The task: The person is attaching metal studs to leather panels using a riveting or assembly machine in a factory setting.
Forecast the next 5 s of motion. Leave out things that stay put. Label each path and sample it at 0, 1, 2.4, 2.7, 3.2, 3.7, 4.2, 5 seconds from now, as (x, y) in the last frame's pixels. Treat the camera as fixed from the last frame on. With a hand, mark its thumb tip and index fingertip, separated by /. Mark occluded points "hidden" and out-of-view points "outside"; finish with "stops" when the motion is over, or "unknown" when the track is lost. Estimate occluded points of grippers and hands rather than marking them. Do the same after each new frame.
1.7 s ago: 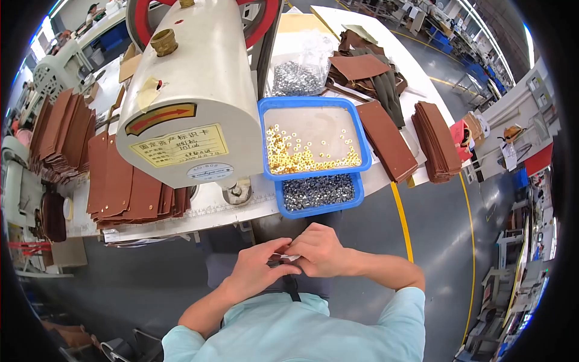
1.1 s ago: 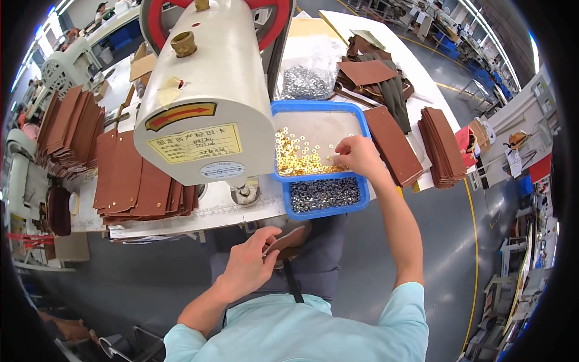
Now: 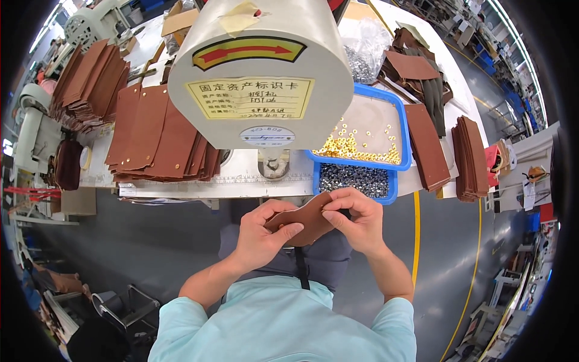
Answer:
brown leather panel with gold studs: (303, 222) (310, 234) (309, 236) (305, 245) (305, 249) (305, 239) (307, 240) (298, 232)
left hand: (299, 226)/(297, 207) (303, 235)/(307, 226) (299, 243)/(301, 245) (300, 250)/(299, 252) (295, 253)/(287, 259) (297, 243)/(296, 245) (301, 244)/(302, 243) (296, 231)/(295, 219)
right hand: (326, 216)/(326, 209) (322, 227)/(319, 220) (334, 224)/(331, 218) (318, 249)/(315, 243) (315, 246)/(313, 245) (313, 250)/(310, 239) (311, 249)/(308, 238) (313, 244)/(313, 236)

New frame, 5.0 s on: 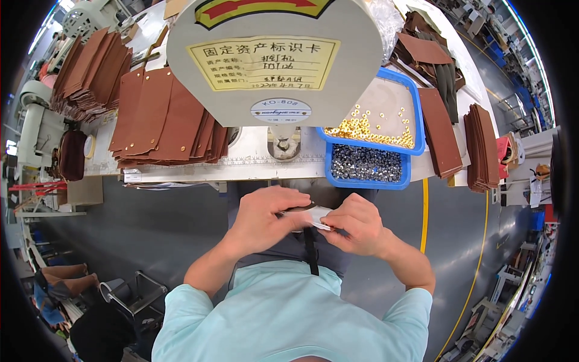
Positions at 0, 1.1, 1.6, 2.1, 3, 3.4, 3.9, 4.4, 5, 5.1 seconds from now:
brown leather panel with gold studs: (309, 216) (317, 237) (320, 237) (321, 249) (279, 223) (198, 197) (136, 113) (164, 124) stops
left hand: (308, 215)/(306, 202) (320, 245)/(318, 227) (320, 253)/(316, 232) (320, 267)/(306, 250) (233, 236)/(237, 192) (165, 230)/(179, 193) (159, 90)/(157, 70) (167, 134)/(161, 118) (281, 206)/(280, 199) (287, 204)/(285, 197)
right hand: (325, 229)/(325, 220) (322, 238)/(326, 228) (319, 245)/(328, 236) (318, 253)/(325, 245) (341, 221)/(339, 213) (277, 201)/(278, 189) (286, 236)/(283, 219) (438, 160)/(450, 149) (424, 156)/(435, 134) (425, 155)/(434, 134)

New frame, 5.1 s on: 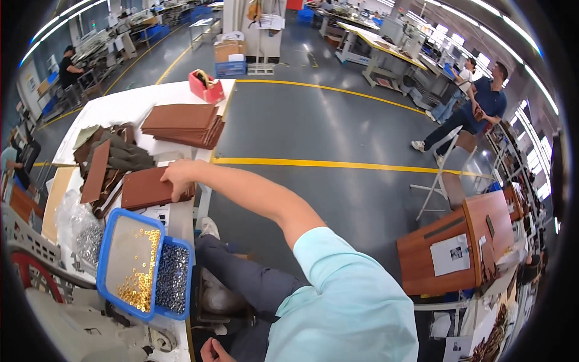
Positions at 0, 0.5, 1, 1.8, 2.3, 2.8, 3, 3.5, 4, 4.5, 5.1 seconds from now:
brown leather panel with punched holes: (156, 186) (155, 187) (144, 171) (170, 318) (200, 323) (198, 324) (185, 324) (199, 330) (192, 313) (190, 311) (171, 278)
left hand: (215, 342)/(211, 341) (221, 337)/(217, 335) (222, 331)/(217, 328) (148, 327)/(144, 318) (158, 327)/(160, 313) (160, 324)/(161, 311) (162, 325)/(161, 314) (164, 332)/(165, 319) (228, 322)/(209, 309) (221, 324)/(209, 313) (201, 317)/(183, 304)
right hand: (177, 204)/(164, 183) (178, 203)/(167, 185) (159, 173)/(155, 171) (232, 279)/(219, 279) (183, 268)/(172, 265) (182, 266)/(179, 265) (178, 266)/(175, 265) (142, 262)/(144, 260) (204, 285)/(207, 291) (220, 285)/(205, 292) (200, 280)/(189, 275)

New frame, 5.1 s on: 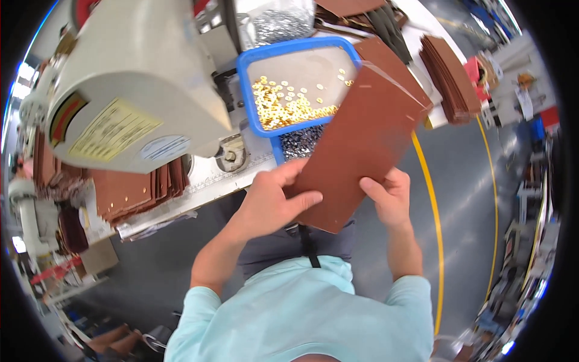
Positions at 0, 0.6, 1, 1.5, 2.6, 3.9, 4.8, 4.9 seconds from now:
brown leather panel with punched holes: (356, 149) (363, 161) (362, 189) (354, 212) (343, 209) (333, 160) (340, 177) (339, 174)
left hand: (316, 199)/(317, 170) (308, 158)/(298, 128) (316, 178)/(311, 147) (326, 229)/(317, 205) (309, 228)/(314, 234) (282, 195)/(289, 180) (301, 213)/(295, 193) (299, 211)/(292, 192)
right hand: (364, 183)/(360, 166) (378, 188)/(379, 161) (384, 213)/(389, 176) (353, 238)/(366, 207) (372, 219)/(356, 213) (384, 177)/(384, 162) (362, 190)/(364, 160) (347, 199)/(355, 161)

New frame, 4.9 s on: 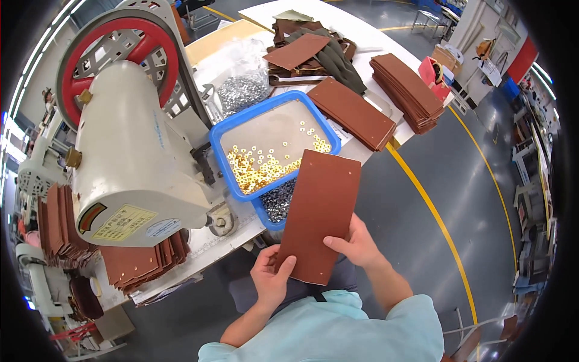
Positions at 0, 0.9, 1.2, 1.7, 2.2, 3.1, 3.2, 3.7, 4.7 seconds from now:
brown leather panel with punched holes: (320, 217) (312, 42) (296, 58) stops
brown leather panel with punched holes: (53, 222) (53, 222) (53, 222) (53, 222) (52, 223) (42, 215) (32, 216) (115, 299) (314, 247)
left hand: (291, 258)/(281, 243) (261, 277)/(259, 274) (252, 294)/(250, 290) (86, 262)/(83, 260) (64, 226)/(56, 232) (43, 224)/(44, 226) (34, 230)/(34, 230) (118, 327)/(115, 321) (300, 268)/(296, 252)
right hand: (329, 239)/(328, 204) (323, 43)/(325, 36) (324, 83)/(329, 71) (374, 206)/(370, 205) (384, 245)/(386, 245) (368, 239)/(372, 237) (369, 239)/(373, 236) (301, 268)/(290, 256) (324, 262)/(321, 240)

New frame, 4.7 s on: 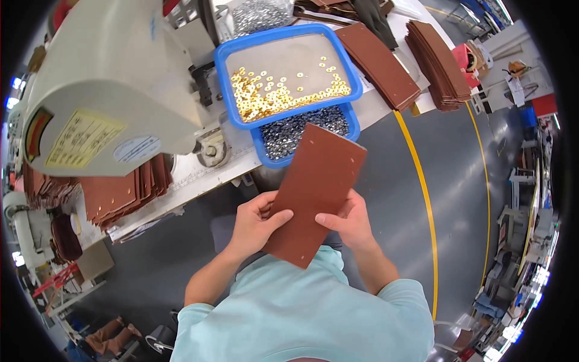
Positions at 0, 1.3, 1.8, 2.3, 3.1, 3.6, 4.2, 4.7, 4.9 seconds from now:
brown leather panel with punched holes: (314, 195) (352, 208) (349, 209) (358, 211) (361, 211) (359, 210) (354, 206) stops
left hand: (293, 216)/(291, 196) (347, 204)/(349, 204) (342, 204)/(344, 205) (349, 210)/(351, 208) (344, 189)/(354, 202) (354, 216)/(354, 208) (345, 211)/(348, 207) (343, 206)/(347, 203) (346, 206)/(350, 204)
right hand: (320, 214)/(321, 189) (401, 216)/(394, 194) (387, 197)/(404, 179) (377, 192)/(395, 179) (380, 207)/(376, 198) (387, 199)/(373, 198) (435, 212)/(426, 185) (392, 194)/(420, 178) (367, 206)/(373, 186)

